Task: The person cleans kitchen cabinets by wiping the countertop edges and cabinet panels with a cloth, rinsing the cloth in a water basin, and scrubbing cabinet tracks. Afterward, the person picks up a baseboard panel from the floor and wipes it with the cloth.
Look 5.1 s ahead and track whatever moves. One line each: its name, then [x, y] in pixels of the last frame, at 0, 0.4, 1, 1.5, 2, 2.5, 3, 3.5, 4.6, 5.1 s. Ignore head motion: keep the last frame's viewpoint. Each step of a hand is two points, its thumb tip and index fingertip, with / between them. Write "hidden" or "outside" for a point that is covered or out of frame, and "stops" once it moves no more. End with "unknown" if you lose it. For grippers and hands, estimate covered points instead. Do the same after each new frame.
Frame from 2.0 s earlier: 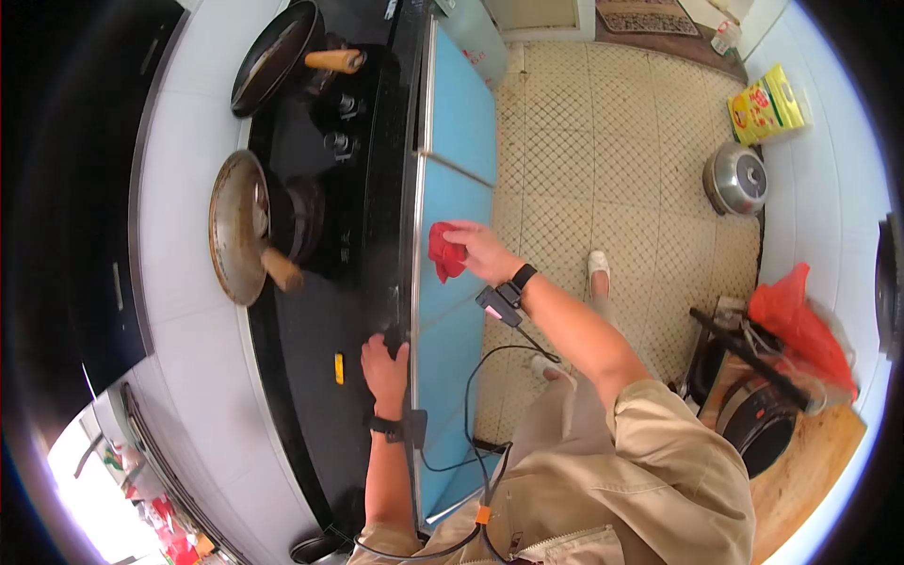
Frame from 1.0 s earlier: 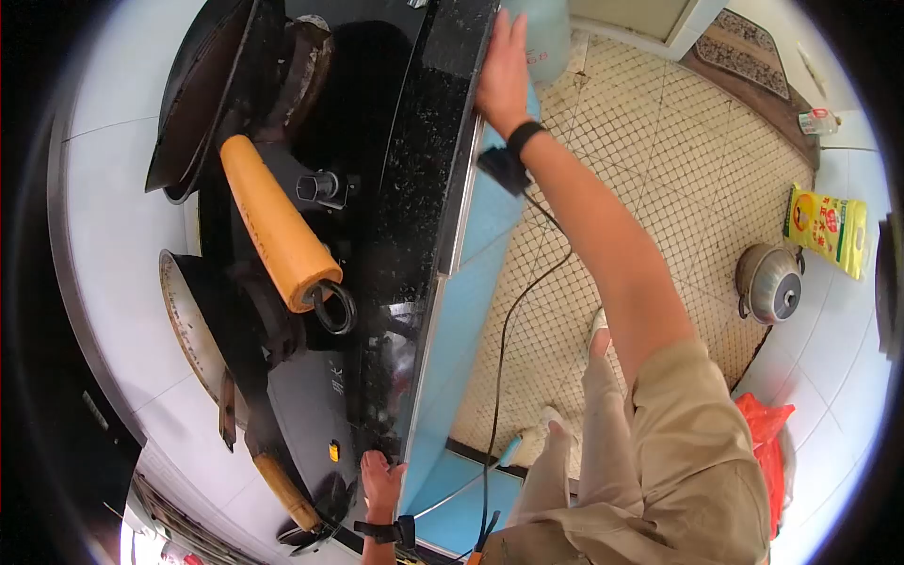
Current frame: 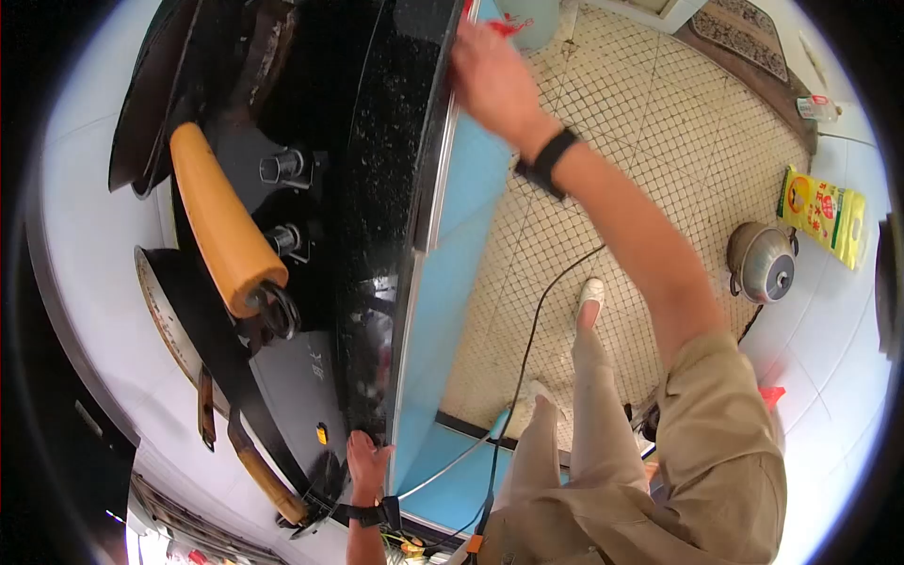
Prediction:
red cloth: [494, 27] [418, 289] [396, 409] [391, 446] [393, 459] [395, 467] [397, 474] [396, 501] [396, 489] [392, 497]
blue broom with metal handle: [455, 463] [455, 463] [455, 463] [455, 463] [455, 463] [455, 463] [455, 463] [433, 459] [427, 462] [422, 464]
left hand: [394, 446]/[369, 442] [392, 445]/[369, 442] [391, 451]/[373, 454] [411, 485]/[400, 476] [410, 472]/[387, 469] [402, 496]/[386, 493] [400, 494]/[390, 491] [412, 504]/[410, 505] [417, 503]/[422, 502] [418, 500]/[422, 499]
right hand: [459, 73]/[454, 49] [418, 325]/[405, 309] [402, 425]/[392, 413] [404, 464]/[395, 456] [405, 459]/[388, 454] [399, 492]/[389, 494] [401, 473]/[391, 474] [394, 497]/[386, 502] [403, 491]/[399, 489] [400, 496]/[398, 497]

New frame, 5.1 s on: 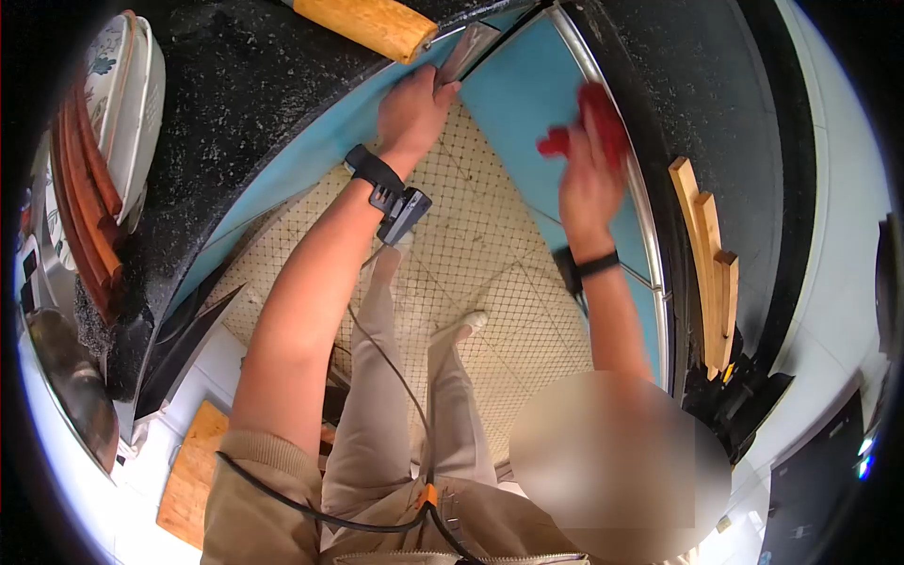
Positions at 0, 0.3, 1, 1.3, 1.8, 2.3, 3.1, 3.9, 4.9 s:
red cloth: [596, 124] [575, 85] [655, 352] [656, 396] [661, 376] [663, 393] [659, 438] [655, 455] [657, 459]
blue broom with metal handle: [449, 73] [445, 64] [429, 145] stops
left hand: [455, 84]/[432, 81] [461, 81]/[438, 76] [552, 221]/[547, 202] [609, 313]/[611, 299] [600, 331]/[596, 321] [623, 366]/[618, 358] [650, 430]/[647, 421] [655, 466]/[658, 462] [655, 458]/[657, 453]
right hand: [578, 149]/[573, 123] [561, 115]/[565, 100] [647, 364]/[653, 350] [650, 403]/[655, 394] [664, 371]/[669, 373] [659, 388]/[667, 399] [661, 442]/[658, 443] [652, 457]/[652, 456] [658, 458]/[656, 458]

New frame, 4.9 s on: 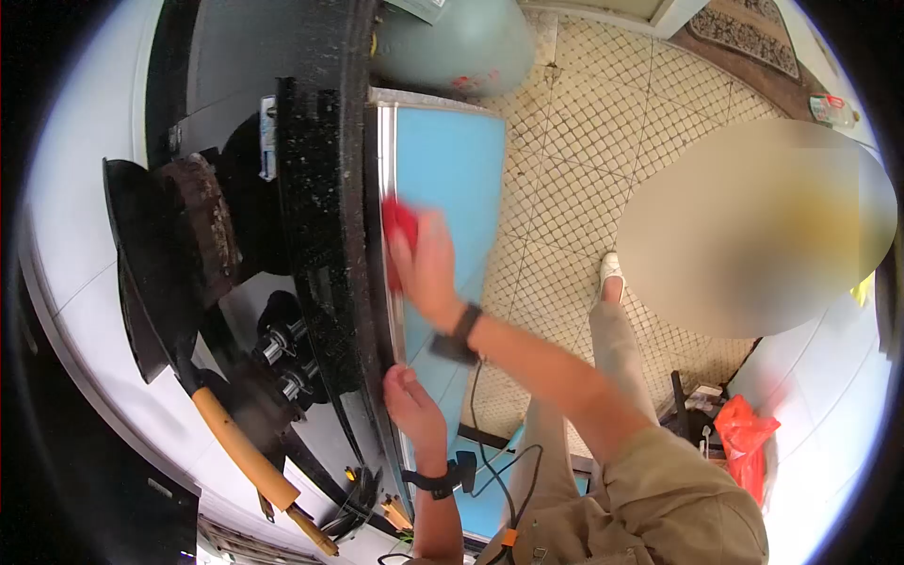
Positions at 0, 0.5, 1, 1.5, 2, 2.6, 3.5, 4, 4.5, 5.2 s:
red cloth: [400, 233] [419, 112] [440, 225] [462, 353] [396, 505] outside outside outside outside outside
left hand: [410, 372]/[403, 365] [412, 365]/[403, 363] [415, 371]/[406, 365] [410, 401]/[401, 383] [390, 509]/[389, 493] outside outside outside outside outside
right hand: [392, 230]/[403, 213] [382, 167]/[388, 123] [426, 277]/[423, 243] [482, 349]/[460, 320] [380, 505]/[371, 490] outside outside outside outside outside

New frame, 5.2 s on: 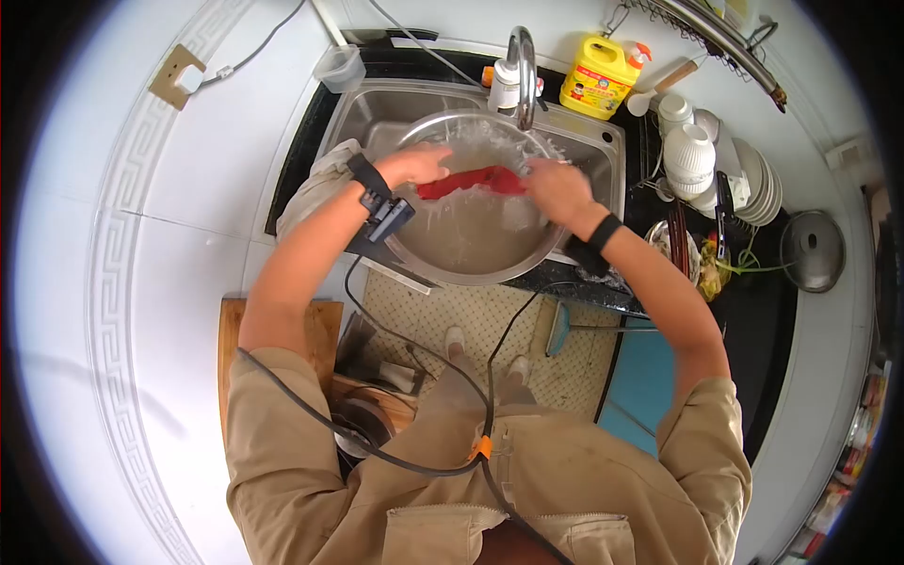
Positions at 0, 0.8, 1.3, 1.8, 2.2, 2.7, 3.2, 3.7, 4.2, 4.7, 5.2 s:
red cloth: [473, 182] [480, 207] [470, 184] [481, 223] [484, 186] [446, 157] [616, 303] [667, 535] outside outside outside
left hand: [449, 170]/[449, 157] [449, 199]/[446, 177] [478, 152]/[481, 150] [470, 206]/[460, 193] [481, 149]/[502, 173] [458, 148]/[453, 145] [643, 300]/[632, 284] [670, 536]/[670, 529] outside outside outside
right hand: [530, 187]/[532, 186] [545, 201]/[541, 194] [487, 187]/[479, 160] [500, 226]/[502, 218] [507, 195]/[506, 181] [583, 262]/[583, 251] [624, 387]/[631, 369] [670, 540]/[678, 528] outside outside outside

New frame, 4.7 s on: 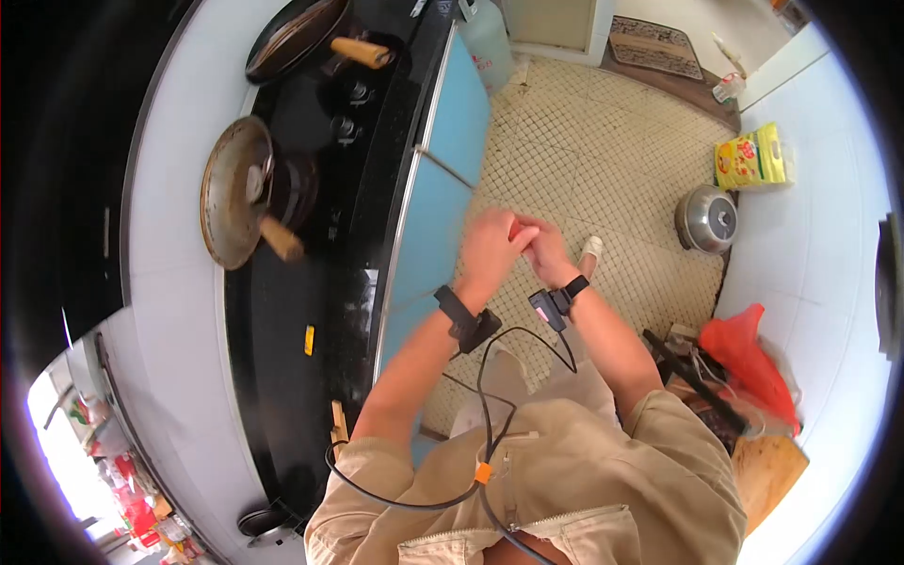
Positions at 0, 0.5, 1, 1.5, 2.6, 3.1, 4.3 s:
red cloth: [517, 229] [535, 152] [465, 127] [462, 147] [470, 158] [476, 104] [470, 131]
left hand: [527, 221]/[508, 225] [533, 135]/[527, 143] [455, 163]/[450, 164] [451, 196]/[444, 200] [502, 209]/[506, 207] [495, 180]/[500, 178] [517, 210]/[519, 207]
right hand: [520, 226]/[513, 214] [534, 150]/[528, 151] [456, 133]/[456, 121] [451, 141]/[465, 133] [469, 143]/[476, 144] [471, 95]/[478, 93] [459, 129]/[471, 122]

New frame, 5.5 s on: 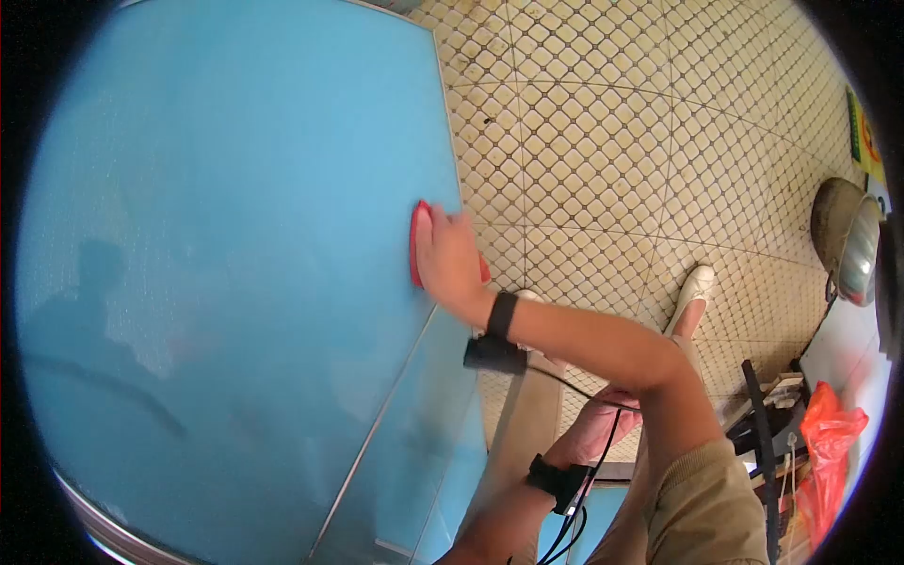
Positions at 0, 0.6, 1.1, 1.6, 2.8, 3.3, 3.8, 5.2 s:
red cloth: [422, 243] [448, 167] [344, 273] [340, 355] [361, 471] [330, 530] [389, 467] [431, 499]
left hand: [637, 393]/[646, 374] [568, 374]/[563, 375] [565, 448]/[582, 429] [517, 439]/[542, 415] [488, 493]/[496, 472] [500, 541]/[496, 521] [483, 527]/[485, 509] [493, 535]/[498, 518]
right hand: [419, 212]/[430, 217] [440, 154]/[447, 151] [342, 345]/[348, 271] [330, 413]/[322, 348] [338, 502]/[350, 459] [344, 545]/[319, 543] [381, 479]/[379, 457] [427, 491]/[419, 493]

